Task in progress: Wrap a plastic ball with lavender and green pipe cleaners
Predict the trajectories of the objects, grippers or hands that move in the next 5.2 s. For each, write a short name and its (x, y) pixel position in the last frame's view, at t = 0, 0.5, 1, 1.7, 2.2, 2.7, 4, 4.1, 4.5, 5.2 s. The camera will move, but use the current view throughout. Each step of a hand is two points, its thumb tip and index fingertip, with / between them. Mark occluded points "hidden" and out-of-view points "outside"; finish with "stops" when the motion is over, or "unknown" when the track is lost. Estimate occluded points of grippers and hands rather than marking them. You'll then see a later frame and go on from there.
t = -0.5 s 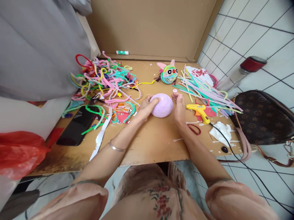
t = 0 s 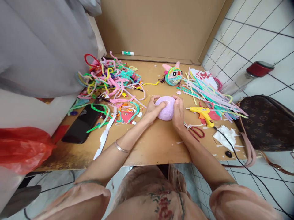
right hand: (177, 100)/(172, 98) (170, 104)/(173, 99) (169, 104)/(172, 99) (174, 102)/(172, 98) (174, 102)/(172, 98) unknown

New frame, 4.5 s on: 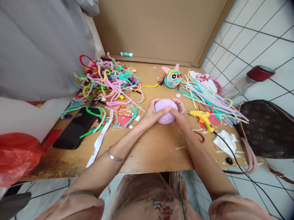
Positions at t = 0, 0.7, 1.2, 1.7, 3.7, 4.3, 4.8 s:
lavender pipe-cleaner-wrapped ball: (166, 111) (164, 112) (164, 114) (165, 115) (159, 108) (160, 108) (164, 111)
left hand: (169, 108)/(161, 101) (168, 110)/(159, 100) (171, 118)/(164, 100) (169, 119)/(163, 100) (161, 103)/(158, 98) (160, 100)/(158, 98) (166, 109)/(158, 93)
right hand: (168, 107)/(172, 100) (173, 106)/(168, 96) (168, 110)/(160, 106) (170, 109)/(162, 105) (160, 110)/(167, 91) (180, 101)/(182, 90) unknown

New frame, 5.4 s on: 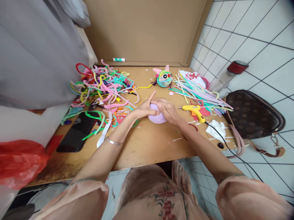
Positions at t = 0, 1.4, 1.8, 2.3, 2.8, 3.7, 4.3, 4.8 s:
yellow hot glue gun: (194, 111) (194, 111) (194, 111) (194, 111) (194, 111) (194, 111) (193, 108) (184, 86)
left hand: (159, 114)/(157, 91) (160, 104)/(156, 94) (159, 99)/(158, 94) (158, 99)/(158, 94) (158, 100)/(158, 95) (160, 105)/(159, 97) stops
right hand: (158, 105)/(148, 102) (159, 102)/(160, 93) (158, 103)/(160, 96) (158, 102)/(162, 95) (160, 99)/(161, 95) (164, 97)/(161, 94) (190, 112)/(198, 113) (182, 93)/(189, 86)

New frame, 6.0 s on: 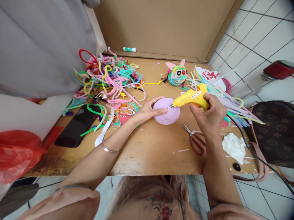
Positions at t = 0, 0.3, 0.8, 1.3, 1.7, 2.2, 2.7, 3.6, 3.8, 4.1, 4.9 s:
yellow hot glue gun: (194, 97) (194, 97) (195, 96) (205, 102) (201, 106) (208, 110) stops
right hand: (191, 105)/(198, 98) (192, 105)/(198, 99) (193, 105)/(199, 98) (199, 105)/(208, 105) (202, 104)/(203, 100) (173, 109)/(168, 107) (169, 110)/(169, 108) (169, 111)/(177, 104) (169, 111)/(177, 104) (169, 109)/(176, 103) (170, 108)/(176, 102)

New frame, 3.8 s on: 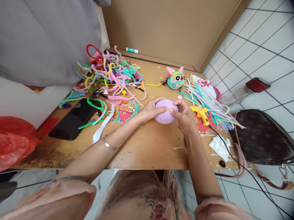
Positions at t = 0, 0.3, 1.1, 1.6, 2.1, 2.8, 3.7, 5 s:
lavender pipe-cleaner-wrapped ball: (165, 111) (165, 111) (165, 111) (164, 111) (164, 113) (158, 111) (162, 107) (160, 101)
left hand: (168, 108)/(167, 100) (168, 108)/(166, 100) (170, 108)/(166, 100) (168, 109)/(162, 99) (168, 111)/(163, 102) (164, 108)/(160, 98) (161, 101)/(156, 96) (154, 93)/(162, 94)
right hand: (168, 110)/(175, 104) (169, 108)/(175, 104) (170, 107)/(175, 103) (175, 102)/(172, 101) (177, 104)/(171, 102) (153, 107)/(151, 95) (190, 97)/(183, 103) (154, 109)/(163, 93)

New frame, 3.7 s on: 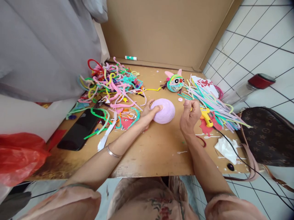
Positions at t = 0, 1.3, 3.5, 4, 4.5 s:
lavender pipe-cleaner-wrapped ball: (163, 111) (159, 106) (164, 117) stops
left hand: (161, 106)/(156, 100) (153, 98)/(162, 98) (166, 123)/(164, 102) (165, 118)/(163, 103) (164, 117)/(165, 104)
right hand: (189, 101)/(183, 106) (155, 115)/(162, 99) (165, 113)/(162, 103) (162, 118)/(162, 104) (163, 118)/(162, 103)

